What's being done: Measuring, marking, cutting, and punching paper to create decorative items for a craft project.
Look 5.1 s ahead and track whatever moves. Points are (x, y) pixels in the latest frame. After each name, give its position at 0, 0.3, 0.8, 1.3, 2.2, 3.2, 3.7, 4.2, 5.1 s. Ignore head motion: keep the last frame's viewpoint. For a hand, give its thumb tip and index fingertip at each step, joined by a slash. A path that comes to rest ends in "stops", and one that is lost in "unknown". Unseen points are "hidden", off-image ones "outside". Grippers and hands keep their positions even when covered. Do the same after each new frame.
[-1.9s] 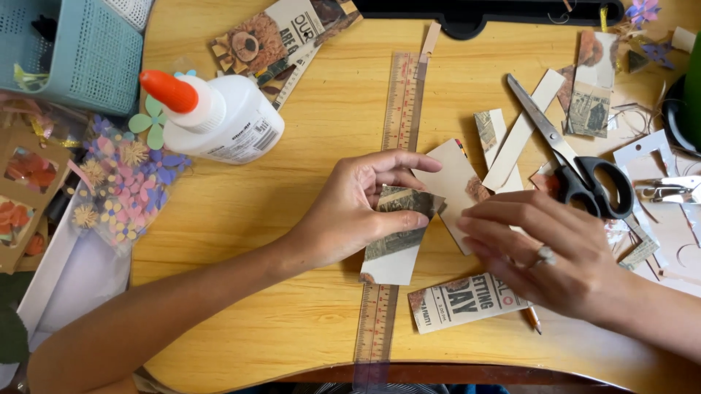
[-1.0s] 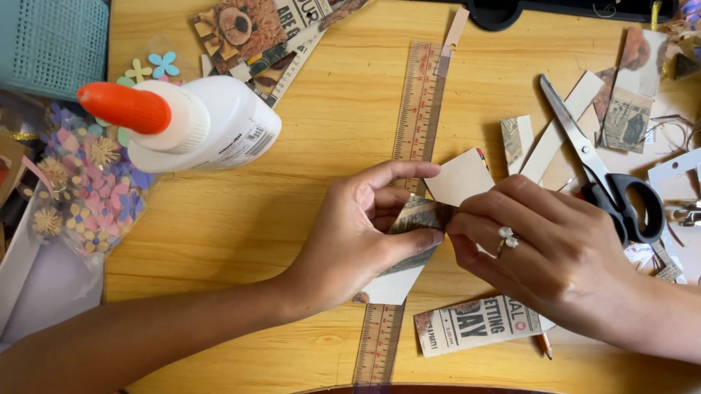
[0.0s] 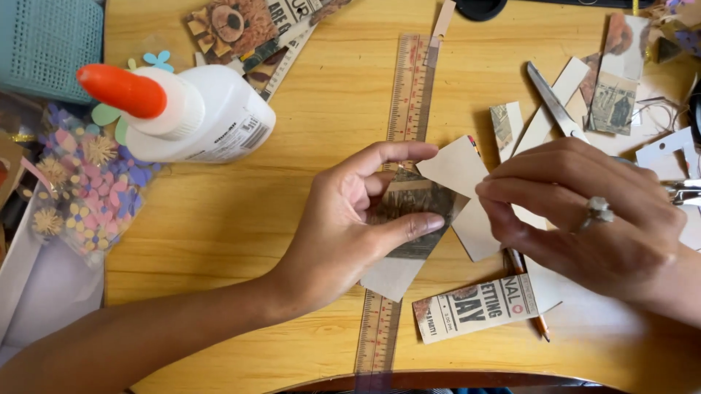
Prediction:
paper card with dark vintage print: (407, 232) (415, 239) (423, 248) (428, 257) (433, 291) (374, 206) (380, 205) (424, 238) (438, 247)
metal hole punch: (685, 193) (685, 193) (685, 193) (685, 193) (685, 193) (685, 193) (700, 208) outside (538, 274)
left hand: (442, 231)/(439, 160) (446, 230)/(452, 187) (457, 241)/(455, 217) (458, 250)/(454, 232) (473, 294)/(480, 275) (410, 174)/(422, 165) (408, 191)/(406, 172) (446, 248)/(465, 234) (459, 273)/(457, 270)
right hand: (476, 201)/(483, 188) (486, 230)/(482, 202) (480, 243)/(462, 228) (476, 253)/(457, 243) (483, 291)/(477, 287) unknown

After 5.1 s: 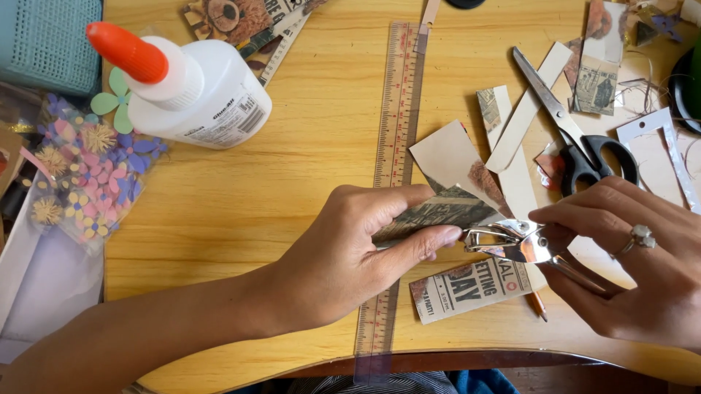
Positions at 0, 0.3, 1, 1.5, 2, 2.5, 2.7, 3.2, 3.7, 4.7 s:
paper card with dark vintage print: (433, 217) (433, 220) (411, 201) (400, 180) (388, 183) (368, 158) (370, 144) (355, 122) stops
metal hole punch: (531, 245) (532, 245) (571, 208) (551, 204) (591, 203) (598, 198) (602, 193) (608, 151) (595, 136) (578, 137)
clear plastic ruler: (391, 184) (391, 184) (391, 184) (391, 184) (391, 184) (391, 184) (391, 184) (391, 184) (326, 181) (304, 195)
cream card with brown patches: (458, 173) (458, 173) (458, 173) (458, 173) (458, 173) (458, 173) (458, 173) (458, 173) (458, 173) (420, 234)
left hand: (453, 237)/(452, 238) (453, 234)/(442, 246) (434, 202)/(451, 206) (423, 179)/(444, 152) (423, 177)/(433, 177) (409, 150)/(416, 141) (376, 109)/(395, 87) (444, 198)/(457, 128) (423, 225)/(480, 181) (407, 262)/(423, 217)
right hand: (535, 255)/(536, 212) (532, 253)/(528, 218) (563, 228)/(565, 203) (545, 222)/(554, 179) (574, 227)/(583, 179) (582, 226)/(594, 186) (591, 222)/(606, 180) (605, 175)/(634, 140) (598, 160)/(622, 122) (582, 160)/(605, 117)

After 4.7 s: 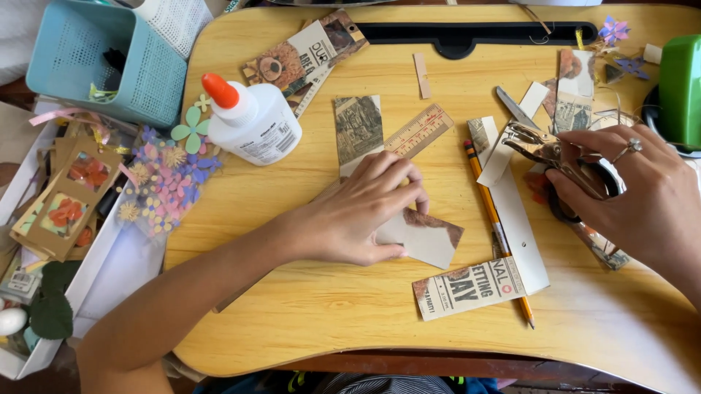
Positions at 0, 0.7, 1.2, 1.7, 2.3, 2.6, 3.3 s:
metal hole punch: (548, 151) (527, 158) (521, 166) (525, 171) (522, 170) (520, 168) (532, 186)
cream card with brown patches: (418, 235) (420, 125) (421, 183) (424, 194) (428, 181) (428, 180) (454, 213)
left hand: (404, 255)/(416, 214) (397, 168)/(393, 108) (410, 184)/(416, 199) (409, 190)/(416, 199) (391, 191)/(427, 176) (393, 190)/(427, 177) (430, 221)/(439, 231)
right hand: (554, 170)/(566, 134) (537, 190)/(548, 150) (531, 196)/(542, 154) (529, 194)/(535, 157) (526, 194)/(533, 160) (526, 191)/(534, 159) (547, 201)/(560, 179)

